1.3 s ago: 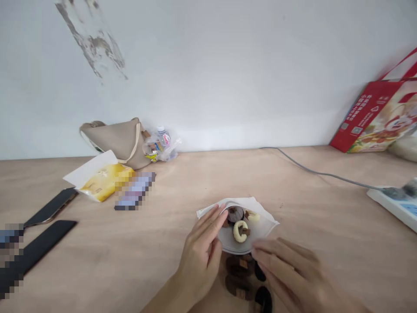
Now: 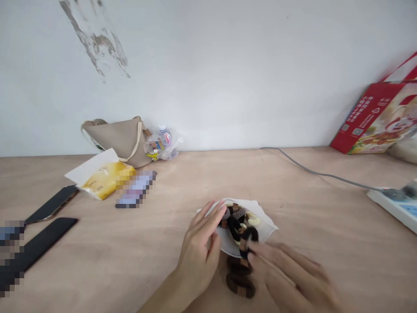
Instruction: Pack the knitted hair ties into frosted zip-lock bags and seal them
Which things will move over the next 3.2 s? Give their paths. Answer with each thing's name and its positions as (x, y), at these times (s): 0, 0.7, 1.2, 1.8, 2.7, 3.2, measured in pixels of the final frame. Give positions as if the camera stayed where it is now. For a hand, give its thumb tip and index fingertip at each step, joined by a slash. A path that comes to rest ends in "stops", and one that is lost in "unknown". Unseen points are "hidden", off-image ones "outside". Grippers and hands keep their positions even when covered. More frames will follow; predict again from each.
frosted zip-lock bag: (240, 226) (234, 222) (220, 210) (216, 209) (218, 209) (223, 204)
left hand: (212, 232)/(229, 207) (204, 225)/(213, 199) (197, 215)/(199, 191) (196, 213)/(196, 189) (204, 217)/(206, 190) (205, 208)/(210, 182)
right hand: (276, 283)/(249, 272) (269, 244)/(255, 240) (261, 251)/(245, 250) (259, 258)/(241, 261) (252, 224)/(242, 224) (263, 262)/(246, 265)

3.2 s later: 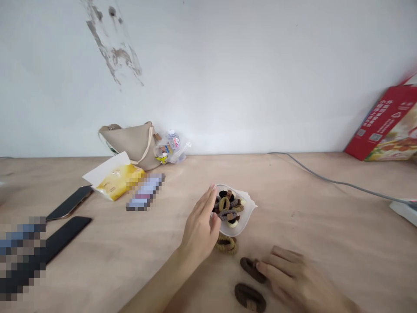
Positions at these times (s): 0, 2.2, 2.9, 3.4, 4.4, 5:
frosted zip-lock bag: (231, 210) (237, 218) (248, 246) (248, 246) (251, 278) (247, 262)
brown knitted hair tie: (250, 297) (250, 246) (264, 247) hidden hidden hidden
left hand: (212, 212)/(217, 186) (213, 219)/(220, 191) (219, 240)/(221, 220) (208, 237)/(209, 238) (228, 281)/(225, 230) (265, 295)/(251, 232)
right hand: (273, 273)/(255, 275) (271, 274)/(250, 262) (291, 233)/(282, 224) (308, 234)/(304, 241) (277, 290)/(271, 249) (258, 269)/(243, 241)

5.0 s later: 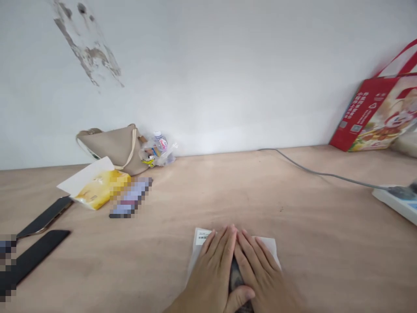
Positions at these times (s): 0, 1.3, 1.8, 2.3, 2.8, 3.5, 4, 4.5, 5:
frosted zip-lock bag: (235, 265) (247, 296) (232, 276) (249, 270) (258, 271) (256, 246) (249, 216) (228, 184) (240, 208)
left hand: (253, 299)/(238, 233) outside/(207, 262) outside (247, 310)/outside (221, 309)/outside (217, 244)/(215, 252) (206, 214)/(207, 218) (203, 193)/(208, 190) (218, 210)/(222, 206)
right hand: (247, 271)/(232, 243) (293, 297)/(281, 254) (285, 294)/(277, 257) (290, 286)/(284, 247) (299, 272)/(292, 245) (297, 232)/(287, 235) (298, 208)/(283, 205) (259, 202)/(247, 195) (250, 229)/(235, 233)

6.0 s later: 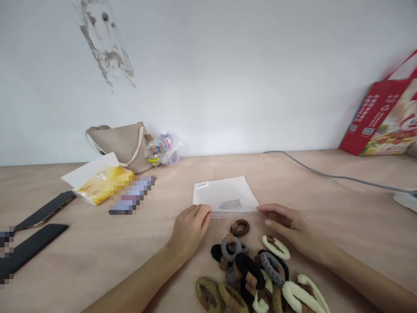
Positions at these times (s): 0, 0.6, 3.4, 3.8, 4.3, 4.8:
frosted zip-lock bag: (225, 197) (229, 201) (253, 218) (243, 212) (238, 208) (235, 201)
brown knitted hair tie: (240, 228) (243, 229) (232, 207) (225, 207) (221, 206) (219, 202)
left hand: (207, 214)/(213, 217) (201, 206)/(213, 195) (216, 219)/(235, 202) (210, 211)/(227, 194) (205, 209)/(223, 192) (202, 205)/(218, 188)
right hand: (266, 221)/(257, 211) (256, 233)/(240, 235) unknown

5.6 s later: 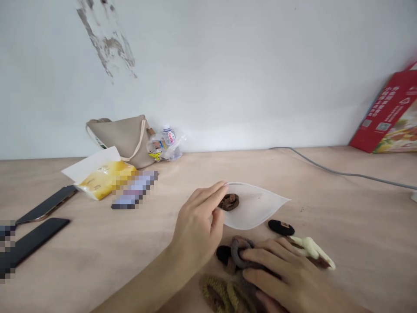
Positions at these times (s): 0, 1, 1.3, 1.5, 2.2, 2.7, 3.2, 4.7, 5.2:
frosted zip-lock bag: (251, 204) (246, 198) (245, 199) (244, 199) (247, 202) (248, 205) (254, 201) (268, 216) (259, 210)
brown knitted hair tie: (229, 202) (230, 198) (230, 199) (230, 200) (234, 195) (235, 195) (241, 195) (247, 205) hidden
cream knitted hair tie: (318, 253) (318, 253) (318, 253) (318, 253) (318, 253) (318, 253) (318, 253) (262, 206) (252, 197)
cream knitted hair tie: (298, 244) (298, 244) (298, 244) (298, 244) (298, 244) (298, 244) (298, 244) (298, 244) (287, 235)
cream knitted hair tie: hidden (331, 243) (331, 243) (331, 243) (331, 243) (331, 243) (331, 243) (312, 228) (245, 204)
gray knitted hair tie: (241, 252) (271, 241) stops
left hand: (213, 204)/(231, 186) (212, 198)/(226, 180) (214, 200)/(227, 181) (213, 200)/(227, 181) (215, 202)/(229, 182) (219, 204)/(234, 188) (229, 209)/(243, 195) (236, 217)/(246, 194) (227, 210)/(238, 187)
right hand: (254, 279)/(243, 277) (304, 228)/(290, 225) (316, 219)/(303, 216) (323, 207)/(316, 201) (297, 222)/(286, 215) (321, 236)/(315, 238) (326, 257)/(308, 243) (334, 269)/(309, 253) (295, 239)/(280, 234)

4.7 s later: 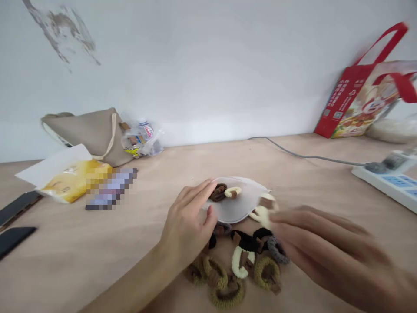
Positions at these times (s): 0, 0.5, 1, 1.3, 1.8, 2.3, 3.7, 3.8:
cream knitted hair tie: (233, 192) (226, 185) (228, 188) (228, 188) (234, 192) (231, 191) hidden hidden
cream knitted hair tie: (261, 217) (256, 214) (216, 199) (217, 199) hidden hidden hidden hidden
cream knitted hair tie: (267, 204) (216, 191) (218, 193) (218, 193) hidden hidden hidden hidden
cream knitted hair tie: (243, 262) (243, 262) (243, 262) (237, 255) (221, 203) (220, 200) (227, 198) (227, 197)
olive knitted hair tie: (267, 274) (267, 274) (267, 274) (267, 274) (267, 274) (256, 276) (213, 201) (212, 200)
olive knitted hair tie: (227, 292) (227, 292) (227, 292) (227, 292) (227, 292) (227, 292) (230, 215) (230, 215)
olive knitted hair tie: (215, 272) (215, 272) (215, 272) (215, 272) (215, 272) (215, 272) (227, 254) (229, 255)
left hand: (208, 203)/(217, 182) (201, 199)/(211, 177) (202, 201)/(210, 177) (201, 202)/(211, 179) (207, 207)/(218, 182) stops
right hand: (280, 232)/(261, 223) (262, 217)/(251, 214) (243, 252)/(245, 261) (235, 269)/(242, 276) (263, 236)/(246, 233) (259, 276)/(267, 295) (246, 263)/(233, 266) (234, 272)/(228, 282)

